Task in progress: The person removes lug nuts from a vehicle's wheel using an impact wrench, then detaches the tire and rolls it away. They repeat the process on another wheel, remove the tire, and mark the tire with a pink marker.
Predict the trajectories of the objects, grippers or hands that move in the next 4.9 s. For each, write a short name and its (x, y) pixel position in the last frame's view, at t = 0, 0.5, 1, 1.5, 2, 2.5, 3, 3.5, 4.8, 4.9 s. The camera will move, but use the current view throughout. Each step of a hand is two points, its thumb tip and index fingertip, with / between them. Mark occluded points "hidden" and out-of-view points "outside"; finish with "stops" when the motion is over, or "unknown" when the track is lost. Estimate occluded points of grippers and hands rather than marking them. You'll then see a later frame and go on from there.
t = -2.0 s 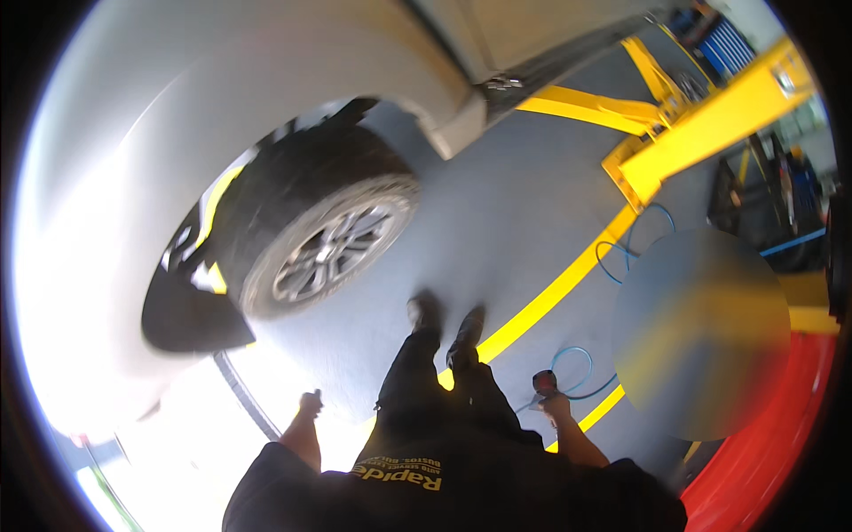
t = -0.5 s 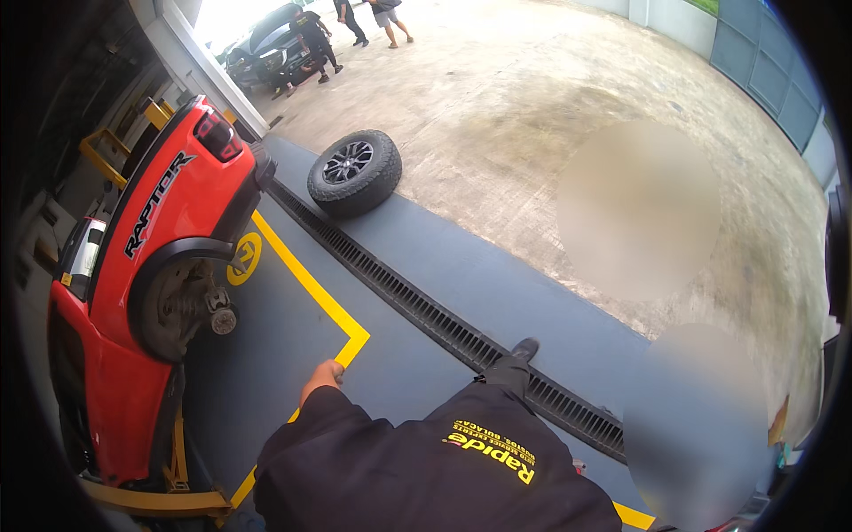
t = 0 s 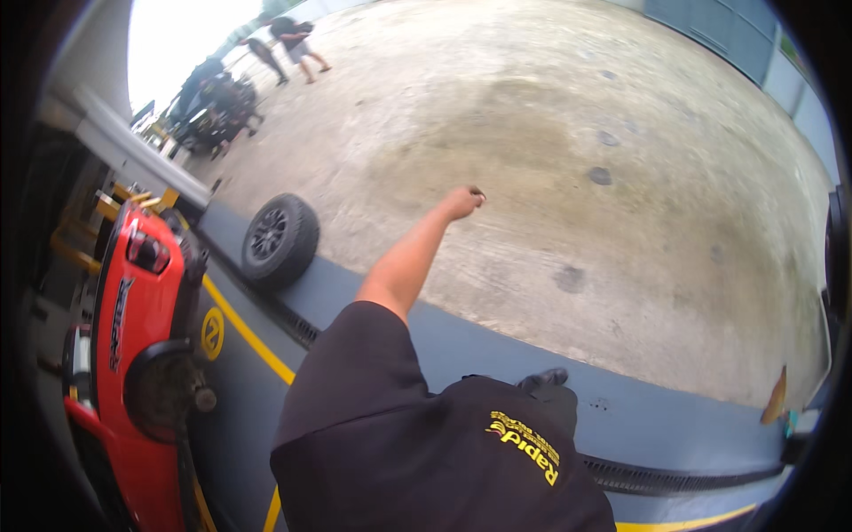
left hand: (475, 209)/(472, 210) (760, 236)/(753, 238) unknown
right hand: (567, 393)/(571, 391) (775, 359)/(773, 362) unknown

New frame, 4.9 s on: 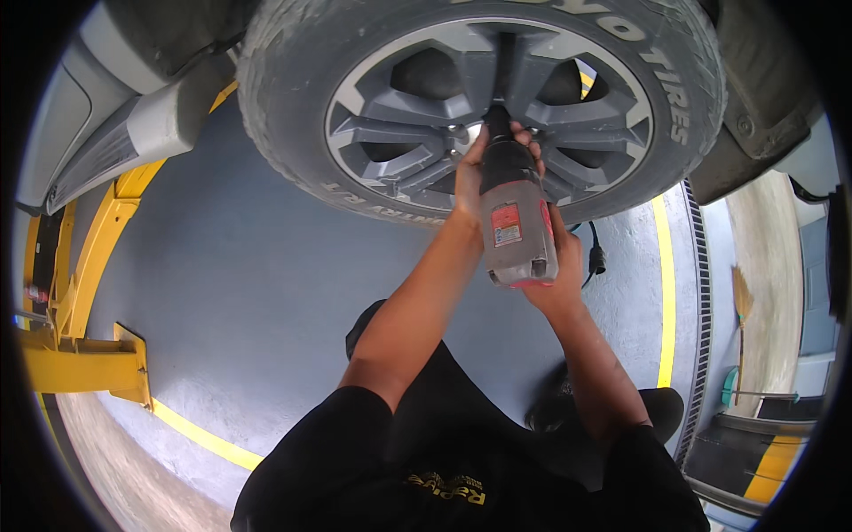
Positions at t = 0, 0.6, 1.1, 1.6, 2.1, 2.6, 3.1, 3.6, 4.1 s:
grey and red impact wrench: (514, 217) (450, 298) (496, 244) (524, 289) (499, 282) (550, 238) (571, 216) (565, 230) (569, 254)
left hand: (485, 125)/(517, 129) (389, 189)/(407, 213) (478, 131)/(497, 155) (470, 164)/(486, 176) (400, 295)/(389, 275) (490, 210)/(498, 216) (573, 139)/(580, 153) (576, 153)/(577, 166) (575, 160)/(584, 177)
right hand: (504, 246)/(530, 208) (469, 305)/(475, 283) (481, 270)/(501, 239) (527, 288)/(530, 269) (508, 293)/(493, 282) (548, 239)/(552, 228) (555, 235)/(566, 213) (547, 245)/(562, 224) (557, 272)/(572, 244)

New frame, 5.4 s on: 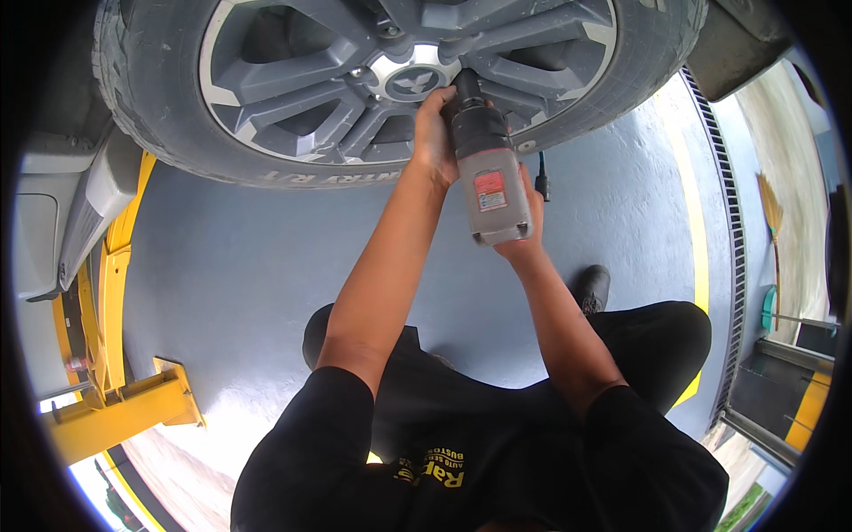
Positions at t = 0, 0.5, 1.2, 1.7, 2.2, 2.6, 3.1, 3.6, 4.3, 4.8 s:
grey and red impact wrench: (487, 176) (478, 176) (487, 201) (476, 246) (441, 203) (421, 194) (426, 208) (428, 252) (353, 236) (349, 226)
left hand: (452, 87)/(488, 99) (459, 81)/(469, 97) (469, 98)/(485, 115) (433, 111)/(451, 121) (401, 130)/(433, 140) (387, 115)/(418, 116) (376, 129)/(421, 122) (370, 140)/(400, 140) (310, 168)/(338, 169) (307, 155)/(336, 156)
right hand: (475, 201)/(491, 169) (459, 202)/(475, 163) (482, 219)/(493, 188) (464, 265)/(476, 236) (441, 225)/(450, 201) (423, 205)/(437, 182) (414, 225)/(425, 201) (428, 272)/(434, 244) (352, 256)/(358, 225) (351, 240)/(359, 210)

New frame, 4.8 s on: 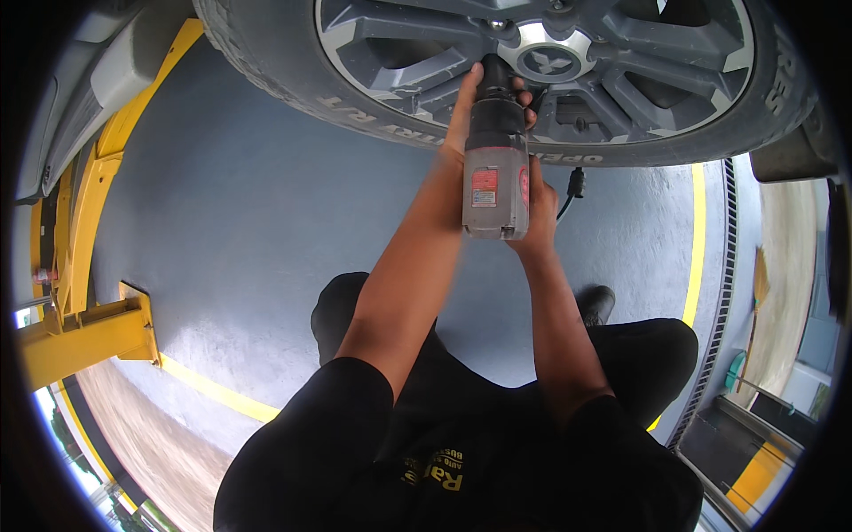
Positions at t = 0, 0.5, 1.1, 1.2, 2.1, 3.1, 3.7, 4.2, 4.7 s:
grey and red impact wrench: (495, 173) (491, 186) (528, 253) (538, 232) (532, 198) (631, 345) (286, 430) (300, 474) outside
chrome lug nuts: hidden hidden (516, 127) hidden hidden (531, 115) hidden hidden hidden
left hand: (471, 65)/(516, 84) (480, 58)/(518, 87) (483, 88)/(513, 100) (488, 78)/(533, 94) (501, 38)/(553, 67) (503, 70)/(537, 74) unknown
right hand: (486, 192)/(510, 159) (471, 206)/(498, 169) (506, 287)/(529, 248) (521, 278)/(547, 237) (496, 235)/(535, 183) (638, 353)/(638, 309) (249, 471)/(247, 433) (220, 508)/(235, 487) unknown

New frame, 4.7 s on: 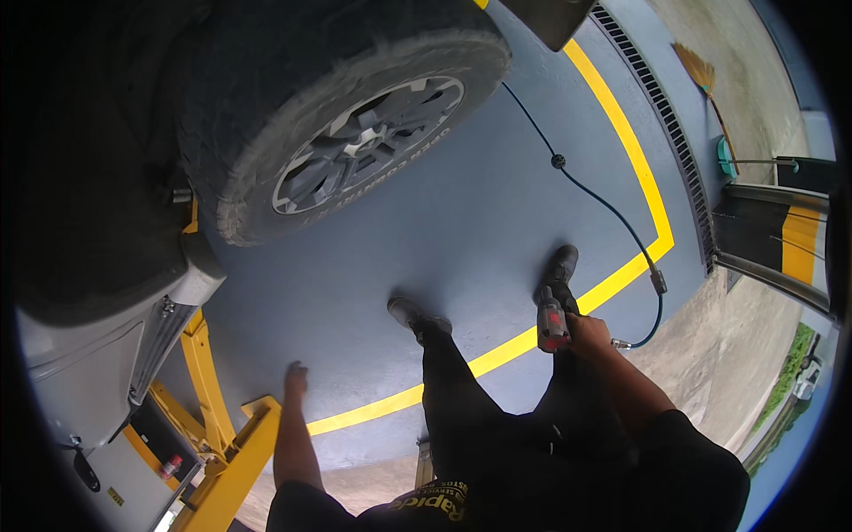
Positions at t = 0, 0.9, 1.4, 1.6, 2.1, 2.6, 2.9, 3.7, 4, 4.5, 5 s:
grey and red impact wrench: (552, 323) (753, 184) (646, 140) (628, 138) (586, 182) stops
Toyo tire on alloy wheel: (349, 126) (349, 126) (349, 126) (349, 126) (361, 105) (359, 127) (366, 133) (485, 322) (474, 327) (463, 321) (484, 276)
left hand: (289, 378)/(292, 370) (773, 161)/(761, 169) (624, 220)/(622, 228) (578, 204)/(575, 212) (388, 93)/(364, 88) (327, 132)/(315, 123) (313, 173)/(308, 171) (453, 390)/(461, 373) (477, 401)/(482, 385) (451, 413)/(458, 394) (424, 330)/(431, 319)
right hand: (560, 339)/(563, 323) (777, 182)/(775, 177) (657, 143)/(656, 132) (635, 142)/(635, 133) (551, 38)/(546, 21) (414, 92)/(414, 77) (325, 153)/(326, 146) (581, 345)/(586, 326) (483, 376)/(482, 358) (497, 370)/(495, 354) (578, 327)/(568, 321)

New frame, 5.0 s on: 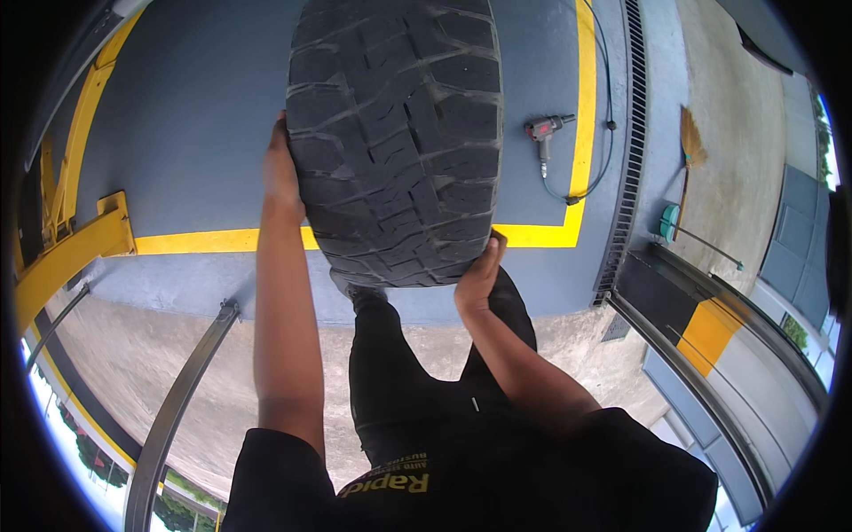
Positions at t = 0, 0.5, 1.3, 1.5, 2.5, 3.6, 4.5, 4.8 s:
grey and red impact wrench: (543, 130) (543, 130) (543, 130) (543, 130) (543, 130) (577, 124) (732, 15) (768, 46)
Toyo tire on alloy wheel: (394, 140) (446, 205) (424, 250) (433, 235) (408, 234) (408, 234) hidden hidden
left hand: (279, 116)/(301, 120) (438, 155)/(411, 159) (435, 310)/(417, 290) (445, 306)/(428, 284) (504, 284)/(499, 285) (576, 132)/(571, 134) (731, 21)/(720, 10) (765, 37)/(758, 33)
right hand: (491, 243)/(479, 230) (592, 279)/(564, 251) (501, 325)/(487, 319) (508, 317)/(495, 311) (664, 363)/(654, 362) (650, 448)/(637, 456) (781, 313)/(771, 320) (819, 222)/(812, 222)

